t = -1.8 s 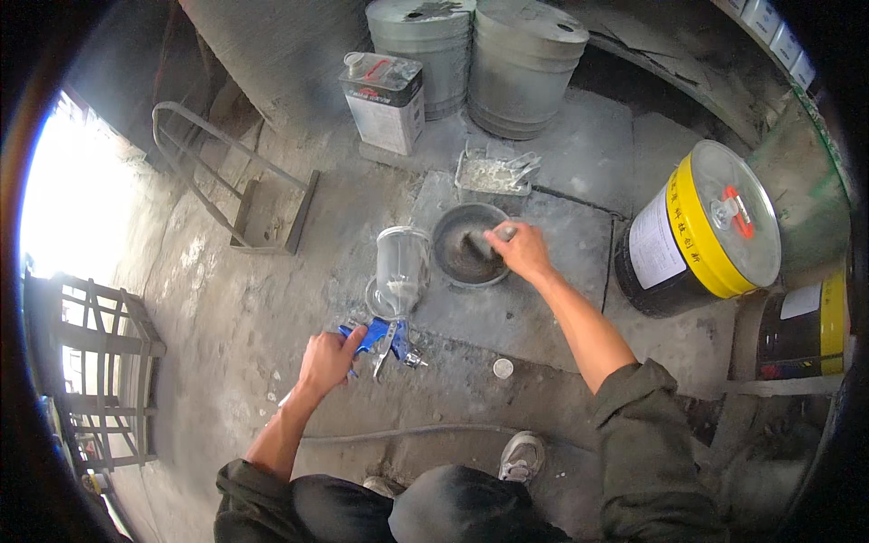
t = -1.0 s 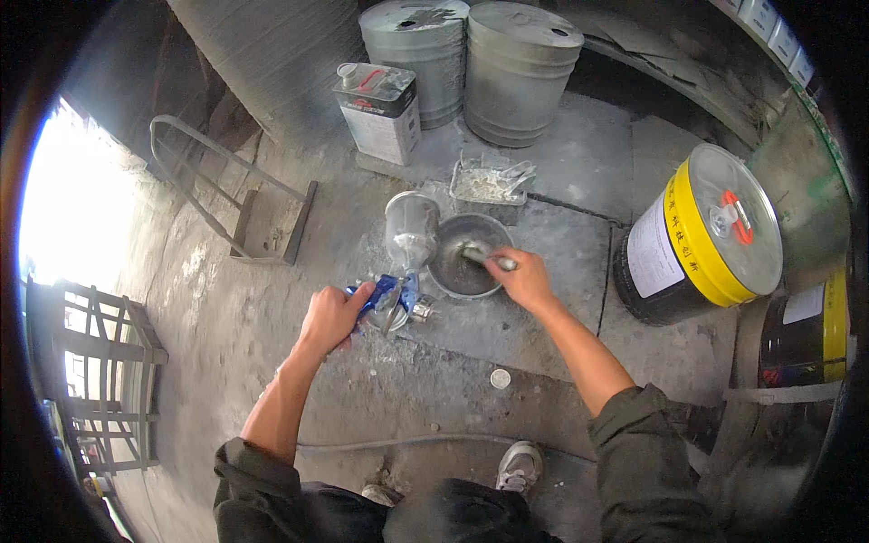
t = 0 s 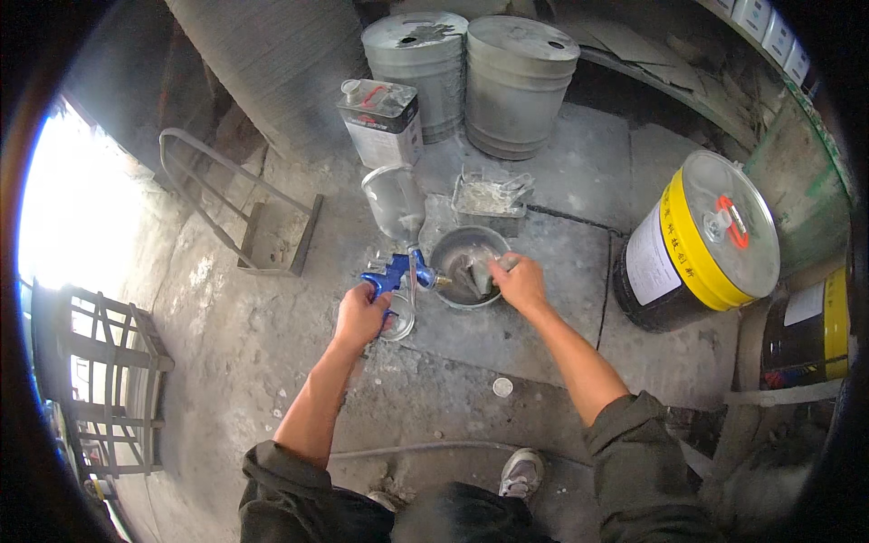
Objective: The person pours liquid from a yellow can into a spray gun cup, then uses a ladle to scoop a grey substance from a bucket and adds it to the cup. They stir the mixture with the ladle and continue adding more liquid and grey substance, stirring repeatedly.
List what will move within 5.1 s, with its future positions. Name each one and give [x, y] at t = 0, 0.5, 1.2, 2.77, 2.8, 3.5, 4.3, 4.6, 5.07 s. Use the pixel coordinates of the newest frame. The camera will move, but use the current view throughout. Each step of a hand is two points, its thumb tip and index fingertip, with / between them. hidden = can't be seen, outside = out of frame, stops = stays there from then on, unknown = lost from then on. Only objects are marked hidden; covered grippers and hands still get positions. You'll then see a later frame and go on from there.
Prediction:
blue spray gun with grey cup: [405, 254] [424, 254] [407, 252] [398, 262] [398, 264] [392, 262] [390, 253] [398, 255] [405, 272]
grey paint brush: [489, 271] [484, 236] [495, 272] [461, 294] [461, 296] [472, 264] [481, 269] [460, 255] [483, 258]
left hand: [388, 293]/[382, 305] [411, 295]/[406, 302] [401, 289]/[396, 299] [405, 290]/[408, 301] [406, 289]/[408, 300] [391, 289]/[393, 300] [389, 285]/[391, 291] [392, 292]/[392, 300] [384, 301]/[384, 317]
right hand: [490, 259]/[500, 261] [504, 218]/[501, 231] [496, 271]/[505, 277] [464, 287]/[468, 288] [462, 293]/[466, 292] [488, 247]/[484, 264] [484, 280]/[494, 276] [482, 233]/[479, 249] [486, 250]/[492, 256]

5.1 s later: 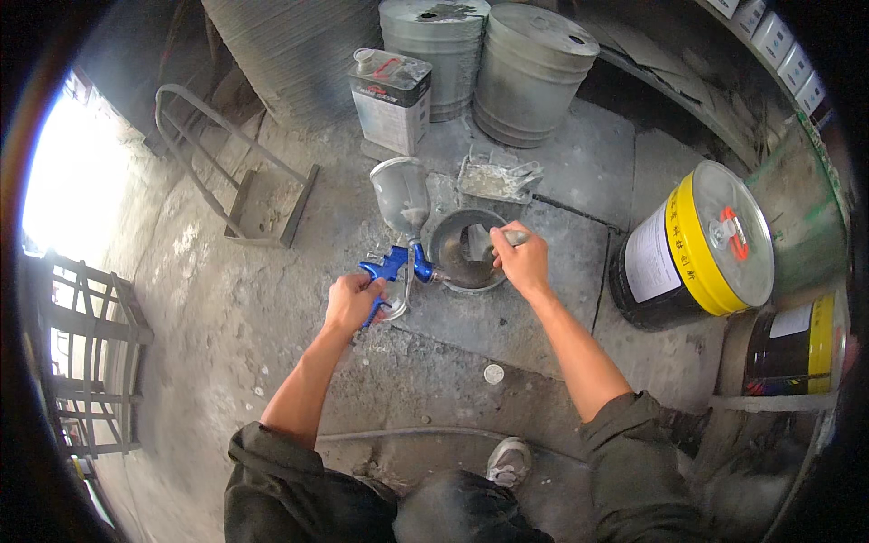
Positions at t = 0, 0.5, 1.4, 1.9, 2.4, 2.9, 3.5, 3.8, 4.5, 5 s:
blue spray gun with grey cup: [406, 250] [405, 268] [390, 285] [399, 286] [398, 282] [403, 283] [398, 269] [396, 270] [396, 256] [382, 249]
grey paint brush: [489, 242] [458, 248] [480, 254] [440, 259] [486, 242] [470, 245] [450, 262] [486, 250] [482, 249] [472, 238]
left hand: [382, 279]/[380, 295] [379, 285]/[373, 313] [356, 299]/[345, 325] [369, 303]/[351, 327] [363, 296]/[348, 323] [369, 298]/[354, 326] [369, 281]/[366, 312] [360, 281]/[358, 312] [360, 274]/[365, 315] [363, 291]/[368, 308]
right hand: [493, 234]/[498, 240] [467, 259]/[469, 252] [482, 261]/[490, 259] [446, 269]/[453, 260] [489, 250]/[495, 243] [474, 258]/[480, 253] [461, 275]/[465, 266] [485, 255]/[489, 250] [485, 246]/[486, 252] [484, 237]/[483, 242]

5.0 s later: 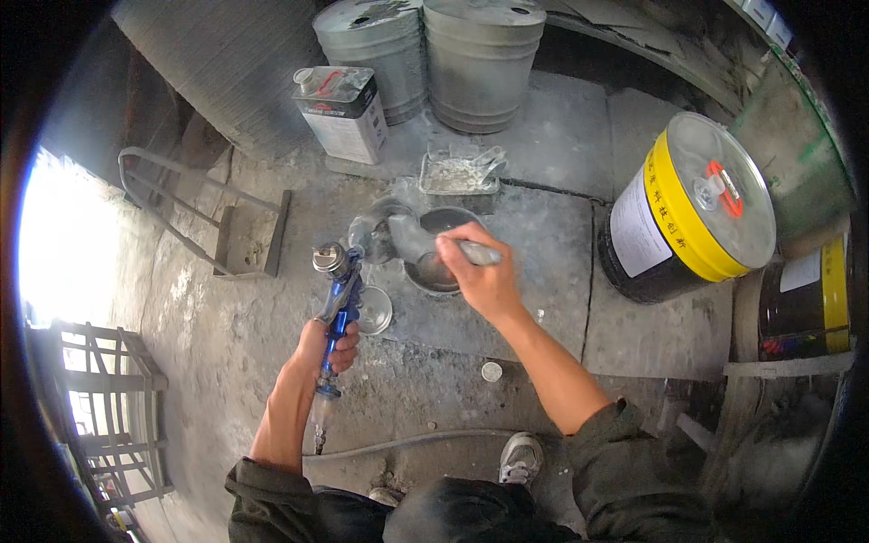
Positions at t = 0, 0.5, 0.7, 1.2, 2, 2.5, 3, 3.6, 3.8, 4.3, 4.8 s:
blue spray gun with grey cup: [350, 269] [349, 271] [353, 277] [358, 285] [378, 283] [384, 273] [356, 280] [350, 287] [333, 275] [335, 284] [355, 288]
grey paint brush: [432, 244] [459, 229] [454, 252] [427, 224] [457, 242] [486, 242] [446, 257] [425, 249] [465, 249] [455, 234] [444, 233]
left hand: [339, 313]/[346, 330] [322, 300]/[335, 339] [324, 301]/[334, 340] [330, 307]/[338, 344] [346, 298]/[361, 332] [363, 301]/[373, 333] [371, 314]/[366, 333] [359, 329]/[350, 337] [339, 330]/[327, 328] [328, 338]/[315, 330] [336, 338]/[323, 330]
right hand: [443, 241]/[445, 246] [463, 223]/[468, 229] [460, 240]/[468, 238] [446, 218]/[447, 225] [471, 232]/[469, 240] [487, 230]/[490, 234] [452, 262]/[461, 256] [432, 255]/[441, 253] [465, 244]/[475, 246] [476, 220]/[473, 227] [474, 224]/[467, 232]

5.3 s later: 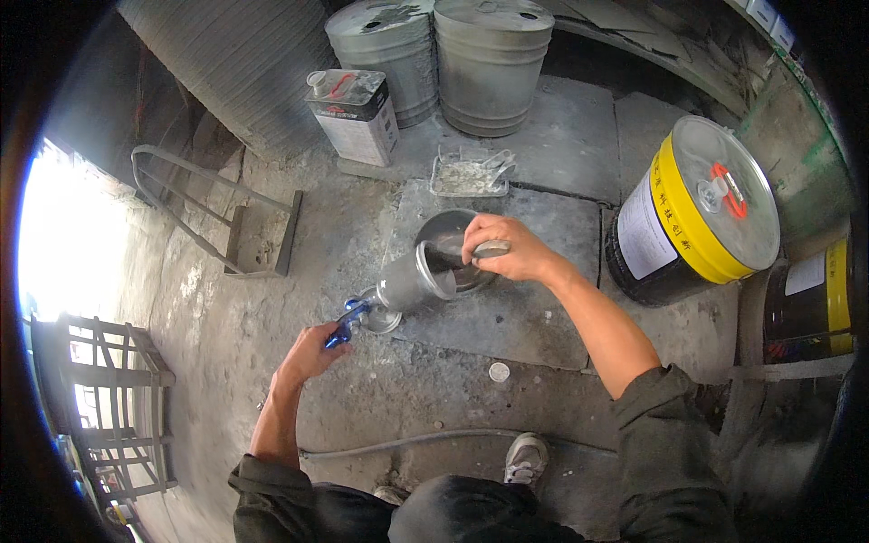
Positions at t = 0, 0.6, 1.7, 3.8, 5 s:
blue spray gun with grey cup: [375, 299] [337, 240] [291, 417] [427, 414] [444, 428]
grey paint brush: [462, 254] [479, 257] [524, 163] [484, 257] [484, 257]
round metal bowl: [455, 248] [455, 248] [485, 173] [464, 250] [464, 250]
yellow and black can: [693, 213] [693, 213] [693, 213] [668, 235] [578, 355]
left hand: [345, 350]/[338, 338] [315, 300]/[299, 279] [310, 461]/[308, 467] [420, 454]/[414, 445] [423, 469]/[412, 464]
right hand: [479, 265]/[468, 261] [505, 247]/[505, 234] [523, 152]/[554, 158] [722, 168]/[718, 181] [489, 404]/[491, 426]

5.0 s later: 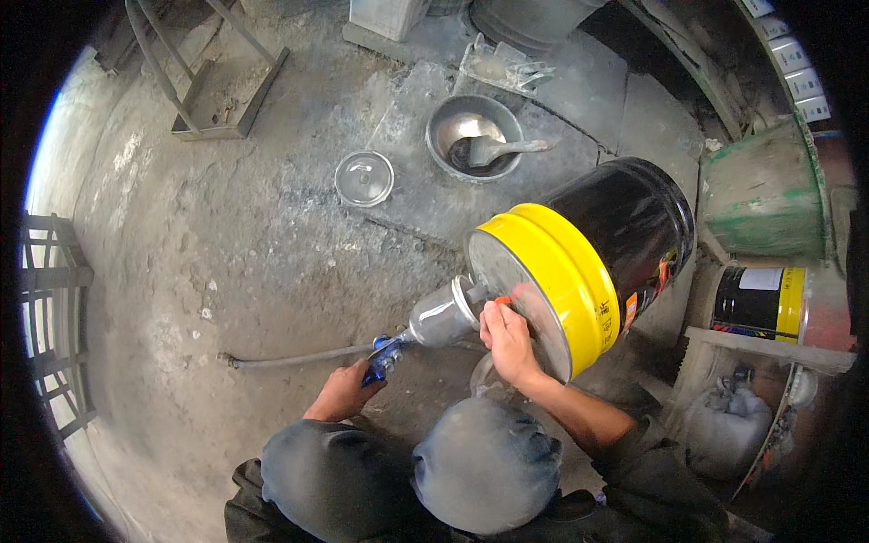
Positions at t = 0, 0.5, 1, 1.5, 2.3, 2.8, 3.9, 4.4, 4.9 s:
blue spray gun with grey cup: [410, 335] [403, 345] [402, 343] [407, 339] [310, 311] [323, 323] [273, 370] [313, 317] [323, 310]
yellow and black can: [581, 269] [568, 273] [569, 275] [577, 271] [674, 196] [678, 212] [683, 183] stops
round translucent cup lid: [364, 179] [364, 179] [364, 179] [364, 179] [364, 179] [364, 179] [367, 180] [330, 246] [338, 274]
left hand: [384, 384]/[369, 377] [382, 389]/[366, 381] [383, 389]/[367, 382] [387, 385]/[371, 381] [322, 367]/[316, 365] [329, 369]/[319, 370] [303, 414]/[298, 421] [323, 370]/[311, 372] [320, 365]/[308, 361]
right hand: [489, 304]/[484, 332] [457, 327]/[453, 343] [458, 326]/[455, 345] [489, 297]/[480, 328] [738, 167]/[726, 168] [754, 184]/[748, 183] [375, 217]/[360, 151] [355, 285]/[270, 214] [377, 297]/[279, 296]

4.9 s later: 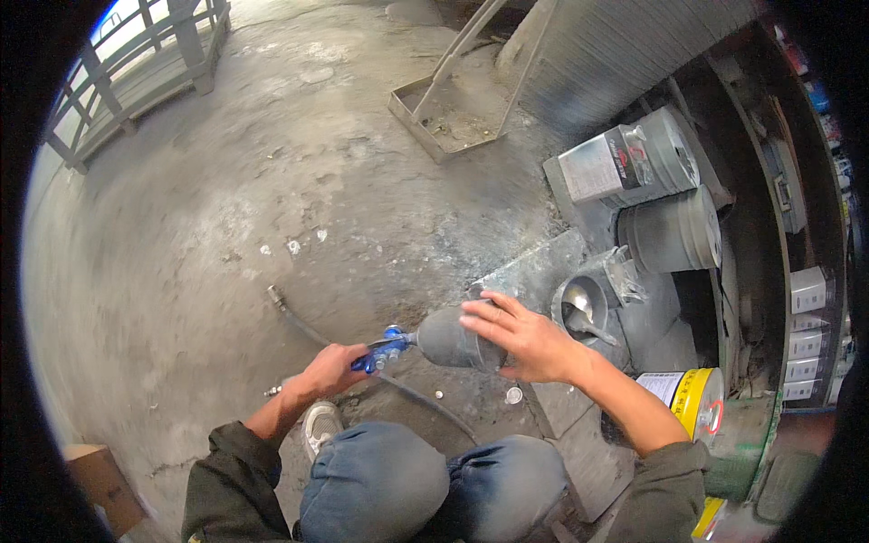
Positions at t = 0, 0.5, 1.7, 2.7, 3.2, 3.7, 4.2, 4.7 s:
blue spray gun with grey cup: [411, 339] [406, 351] [466, 259] [673, 360] [645, 353] [639, 363] [638, 368] [736, 330]
round translucent cup lid: [492, 335] [477, 352] [543, 208] [720, 326] [694, 323] [690, 335] [688, 341] [783, 343]
grey air hose with metal coupler: [387, 381] [387, 381] [387, 381] [356, 351] [509, 302] [442, 373] [445, 374] [477, 357]
left hand: [373, 374]/[361, 363] [363, 378]/[353, 365] [451, 345]/[442, 312] [295, 270]/[289, 276] [588, 333]/[563, 323] [601, 372]/[574, 356] [610, 385]/[585, 368] [633, 386]/[619, 371]
right hand: [505, 367]/[463, 320] [489, 393]/[455, 399] [434, 306]/[430, 304] [657, 366]/[663, 375] [627, 363]/[632, 371] [623, 372]/[627, 378] [615, 375]/[619, 382] [720, 326]/[720, 342]

